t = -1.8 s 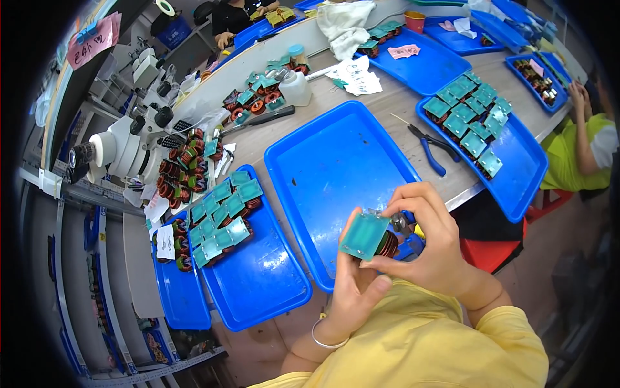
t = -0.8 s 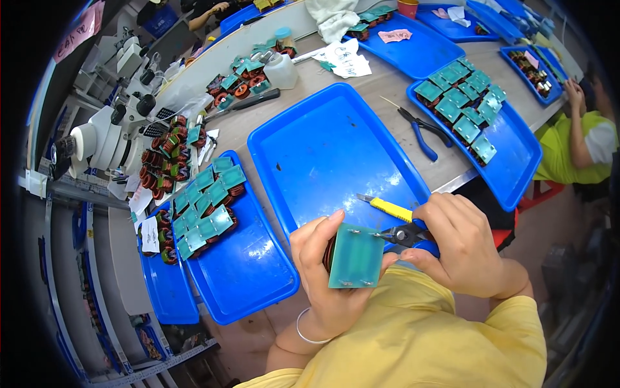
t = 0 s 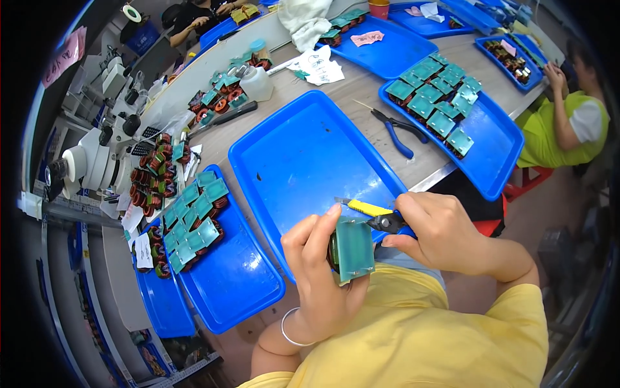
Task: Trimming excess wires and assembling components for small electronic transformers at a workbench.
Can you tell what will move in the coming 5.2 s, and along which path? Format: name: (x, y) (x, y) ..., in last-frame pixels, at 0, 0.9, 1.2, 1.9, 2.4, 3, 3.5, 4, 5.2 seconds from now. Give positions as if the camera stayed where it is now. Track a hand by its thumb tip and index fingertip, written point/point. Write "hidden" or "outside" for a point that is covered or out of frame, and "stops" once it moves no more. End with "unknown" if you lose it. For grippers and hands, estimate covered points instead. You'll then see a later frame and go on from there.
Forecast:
blue-handled wire cutters: (391, 223) (397, 230) (396, 238) (390, 256) (386, 239) (399, 242) (411, 205) (483, 162) (476, 157)
copper coil transformer with green board: (353, 249) (368, 258) (356, 246) (344, 241) (348, 220) (352, 227) (345, 249) (447, 166) (464, 127)
left hand: (355, 257)/(336, 207) (364, 263)/(360, 216) (358, 253)/(340, 202) (358, 243)/(325, 200) (351, 233)/(333, 181) (365, 241)/(334, 183) (324, 268)/(370, 190) (303, 250)/(288, 200) (210, 244)/(196, 220)
right hand: (381, 252)/(403, 213) (383, 255)/(409, 216) (382, 264)/(405, 224) (379, 282)/(404, 239) (375, 267)/(399, 231) (383, 269)/(406, 228) (387, 239)/(384, 203) (443, 195)/(473, 166) (477, 154)/(467, 153)

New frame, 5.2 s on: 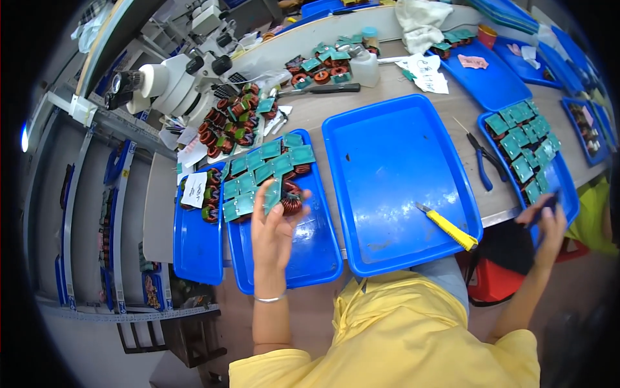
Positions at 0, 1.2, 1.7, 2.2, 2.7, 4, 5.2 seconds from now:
blue-handled wire cutters: (542, 209) (484, 217) (482, 223) (484, 234) (491, 229) (455, 275) (479, 254)
copper coil transformer with green board: (281, 198) (429, 246) (433, 252) (434, 251) (434, 255) (419, 255) (436, 255)
left hand: (285, 206)/(274, 178) (394, 247)/(420, 228) (395, 250)/(424, 234) (425, 285)/(409, 227) (403, 282)/(423, 242) (435, 283)/(421, 220) (415, 273)/(449, 239)
right hand: (545, 207)/(536, 203) (442, 257)/(461, 214) (442, 276)/(460, 226) (434, 277)/(463, 225) (448, 266)/(470, 228) (449, 299)/(473, 254) (472, 272)/(477, 246)

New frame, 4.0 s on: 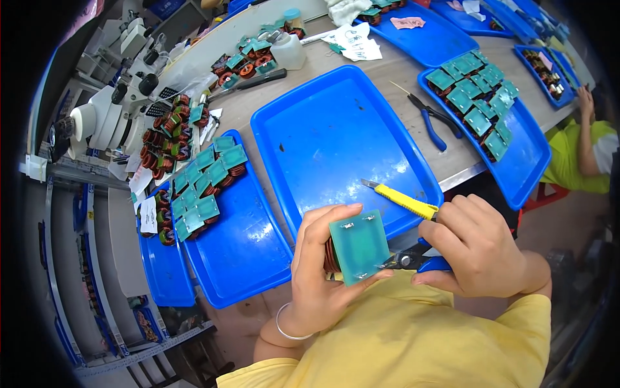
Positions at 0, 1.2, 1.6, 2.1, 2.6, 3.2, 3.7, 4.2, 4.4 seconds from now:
blue-handled wire cutters: (414, 259) (439, 229) (431, 235) (435, 237) (427, 226) (429, 227) (431, 232) (424, 240) (425, 253)
copper coil transformer with green board: (358, 247) (378, 252) (392, 264) (402, 265) (403, 246) (414, 247) (418, 256) (405, 232) (402, 234)
left hand: (392, 271)/(354, 206) (347, 275)/(399, 218) (406, 311)/(374, 218) (415, 296)/(392, 227) (410, 275)/(397, 211) (415, 272)/(405, 214) (419, 277)/(412, 216) (406, 262)/(396, 204) (404, 261)/(393, 203)
right hand: (411, 286)/(431, 231) (433, 253)/(437, 219) (422, 263)/(445, 218) (429, 261)/(454, 221) (424, 250)/(449, 220) (419, 252)/(444, 214) (422, 256)/(449, 220) (417, 261)/(438, 226) (417, 276)/(439, 238)

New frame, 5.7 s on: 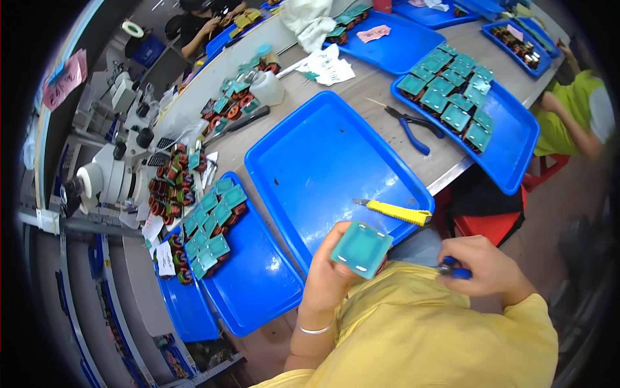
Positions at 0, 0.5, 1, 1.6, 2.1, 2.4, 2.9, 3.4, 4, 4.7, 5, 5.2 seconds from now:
blue-handled wire cutters: (451, 269) (533, 171) (517, 104) (511, 154) (412, 218) (417, 208) (417, 203) (412, 205) (432, 229) (440, 245) (448, 205) (424, 220)
copper coil transformer with green board: (361, 249) (489, 164) (496, 105) (494, 110) stops
copper coil transformer with green board: (219, 246) (219, 246) (219, 246) (219, 246) (345, 252) (353, 246) (360, 243) (359, 245) (361, 260) (358, 256) (340, 259) (342, 263)
left hand: (347, 269)/(371, 228) (355, 258)/(316, 203) (239, 260)/(213, 250) (235, 251)/(201, 242) (320, 277)/(340, 230) (327, 272)/(343, 232) (332, 271)/(357, 233) (326, 251)/(370, 228) (348, 299)/(363, 231) (346, 290)/(347, 233) (333, 300)/(358, 225) (331, 291)/(367, 231)
right hand: (438, 283)/(450, 261) (493, 185)/(513, 170) (506, 109)/(507, 106) (491, 157)/(493, 149) (369, 267)/(381, 219) (372, 261)/(387, 215) (378, 251)/(394, 210) (371, 252)/(387, 210) (377, 282)/(401, 230) (377, 285)/(404, 234) (436, 236)/(420, 212) (422, 235)/(406, 200)

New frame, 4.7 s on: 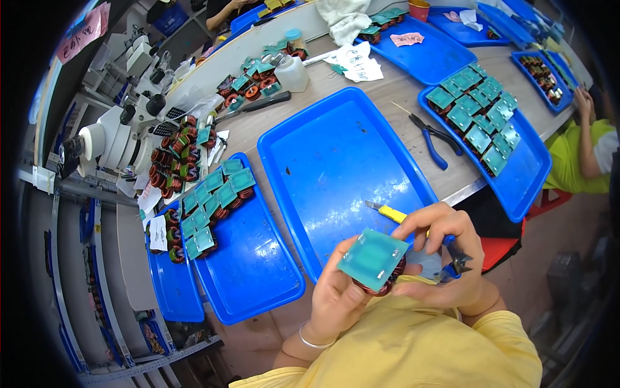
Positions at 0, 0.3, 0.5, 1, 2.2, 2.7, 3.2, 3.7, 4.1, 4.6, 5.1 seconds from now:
blue-handled wire cutters: (455, 260) (466, 223) (442, 234) (418, 282) (453, 270) (456, 253) (454, 253) (449, 244) (454, 252) (451, 247) (472, 235)
copper coil transformer with green board: (373, 261) (354, 262) (354, 267) (362, 274) (430, 255) (433, 282) (433, 283) (433, 267) (443, 277) (441, 269) (424, 262)
left hand: (357, 294)/(361, 236) (346, 303)/(374, 229) (345, 294)/(381, 237) (399, 305)/(354, 240) (434, 280)/(426, 222) (434, 313)/(428, 244) (431, 314)/(429, 245) (431, 299)/(425, 235) (438, 302)/(441, 241) (436, 294)/(436, 237) (369, 253)/(426, 206)
right hand: (388, 291)/(424, 245) (453, 251)/(436, 224) (440, 248)/(424, 211) (411, 310)/(429, 259) (438, 292)/(456, 253) (443, 277)/(467, 239) (443, 277)/(466, 237) (438, 270)/(458, 235) (439, 277)/(461, 235) (437, 273)/(460, 238) (439, 273)/(449, 225)

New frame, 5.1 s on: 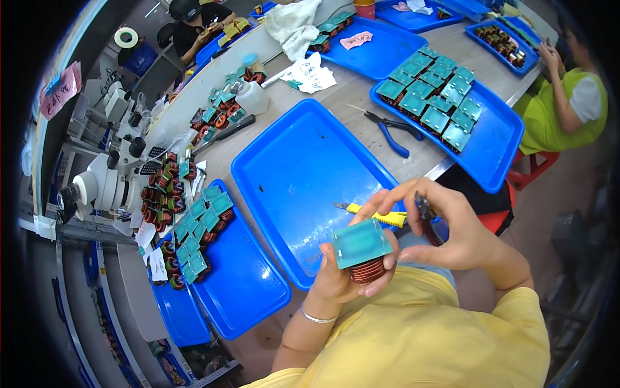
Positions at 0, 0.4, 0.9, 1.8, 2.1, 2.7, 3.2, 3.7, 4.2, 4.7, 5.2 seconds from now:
blue-handled wire cutters: (426, 213) (408, 222) (403, 258) (502, 97) (512, 96) (408, 179) (389, 204) (407, 212) (403, 222) (395, 230) (395, 251)
copper coil transformer with green board: (361, 246) (361, 253) (374, 263) (461, 97) stops
copper coil transformer with green board: (222, 204) (222, 204) (222, 204) (222, 204) (219, 205) (269, 233) (326, 259) (336, 251) (336, 250) (326, 244) (315, 252)
left hand: (319, 247)/(381, 195) (315, 236)/(370, 206) (329, 223)/(390, 229) (212, 235)/(195, 228) (231, 215)/(212, 201) (273, 245)/(279, 208) (330, 282)/(341, 233) (331, 284)/(340, 225) (349, 289)/(335, 228) (353, 272)/(323, 215) (352, 261)/(299, 223)
right hand: (398, 257)/(400, 209) (387, 264)/(394, 225) (402, 269)/(396, 242) (489, 92)/(493, 95) (500, 90)/(500, 91) (400, 188)/(388, 172) (362, 261)/(362, 215) (359, 277)/(366, 209) (353, 279)/(375, 217) (356, 257)/(366, 218) (357, 263)/(354, 247)

